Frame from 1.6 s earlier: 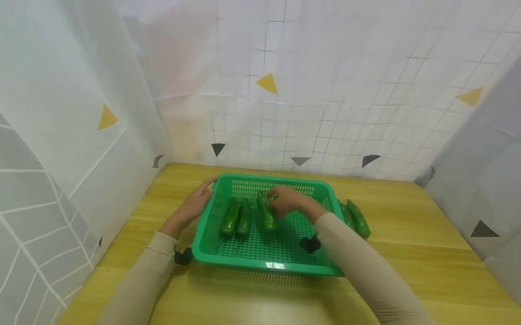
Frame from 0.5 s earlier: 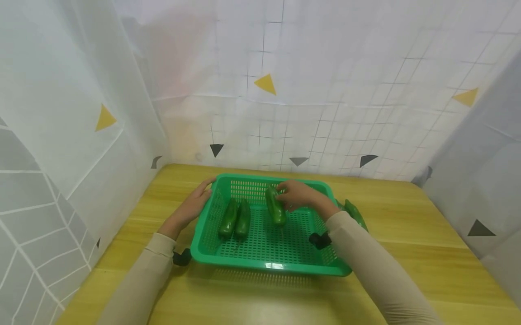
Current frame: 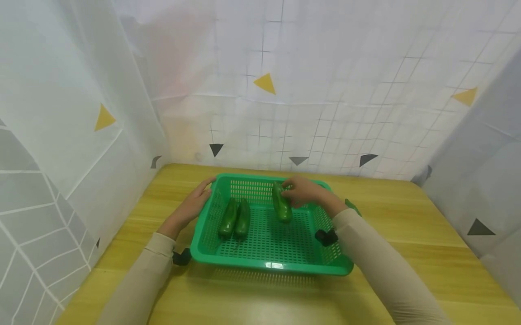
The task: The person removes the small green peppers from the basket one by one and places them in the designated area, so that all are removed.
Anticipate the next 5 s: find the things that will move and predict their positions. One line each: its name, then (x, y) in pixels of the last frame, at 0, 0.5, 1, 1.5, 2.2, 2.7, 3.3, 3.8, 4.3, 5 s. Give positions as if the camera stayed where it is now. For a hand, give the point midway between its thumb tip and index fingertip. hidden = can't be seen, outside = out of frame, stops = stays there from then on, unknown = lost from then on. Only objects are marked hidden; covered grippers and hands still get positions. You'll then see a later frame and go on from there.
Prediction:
small green pepper: (282, 203) (290, 202) (293, 197) (300, 193) (312, 191) (323, 192) (333, 192) (341, 192) (350, 196) (364, 214)
right hand: (286, 193) (296, 191) (300, 188) (306, 183) (319, 181) (329, 183) (340, 182) (347, 182) (356, 188) (372, 204)

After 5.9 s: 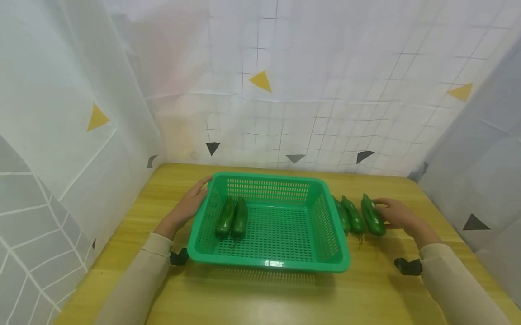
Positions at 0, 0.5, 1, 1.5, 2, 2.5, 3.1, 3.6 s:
right hand: (379, 205) (378, 208) (376, 211) (377, 207) (373, 197) (360, 193) (345, 183) (338, 178)

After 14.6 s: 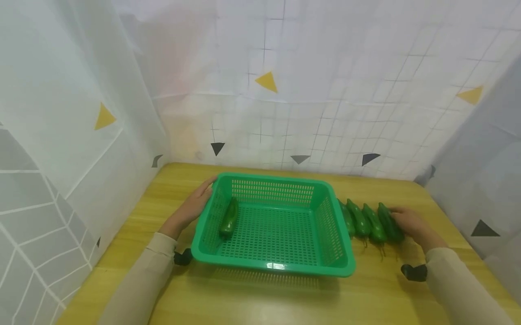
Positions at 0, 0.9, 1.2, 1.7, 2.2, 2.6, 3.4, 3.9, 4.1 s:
right hand: (397, 211) (396, 210) (396, 201) (388, 188) (373, 177) (359, 170) (335, 164) (319, 164) (312, 165)

